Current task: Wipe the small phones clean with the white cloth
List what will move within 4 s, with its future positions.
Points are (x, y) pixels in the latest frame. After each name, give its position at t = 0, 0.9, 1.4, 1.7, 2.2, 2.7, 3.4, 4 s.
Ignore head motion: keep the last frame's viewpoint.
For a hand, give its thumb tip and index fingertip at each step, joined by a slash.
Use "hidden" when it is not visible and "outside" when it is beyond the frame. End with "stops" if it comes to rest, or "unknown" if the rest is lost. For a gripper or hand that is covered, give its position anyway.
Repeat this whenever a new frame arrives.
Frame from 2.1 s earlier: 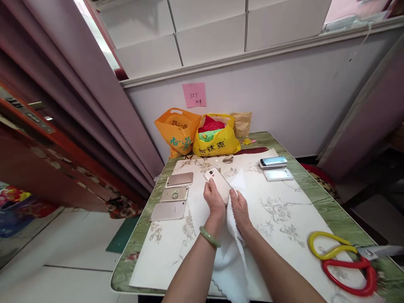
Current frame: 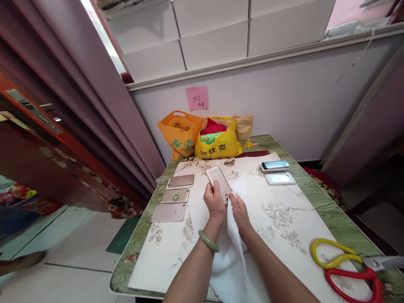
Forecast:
pale gold smartphone: (218, 183) (221, 213) (221, 190) (227, 210) (219, 190) (224, 211) (217, 206) (226, 217)
white cloth: (230, 244) (225, 253) (228, 249) (225, 251) (227, 253) (224, 255) (225, 247) (228, 254)
left hand: (216, 182)/(217, 192) (228, 201)/(223, 208) (218, 186)/(216, 196) (228, 205)/(224, 212) (216, 184)/(214, 195) (226, 207)/(221, 216) (213, 197)/(213, 205) (228, 213)/(226, 222)
right hand: (230, 195)/(227, 200) (236, 192)/(233, 199) (227, 197)/(227, 205) (240, 191)/(234, 198) (226, 200)/(225, 207) (237, 193)/(233, 201) (244, 195)/(237, 189) (239, 193)/(232, 187)

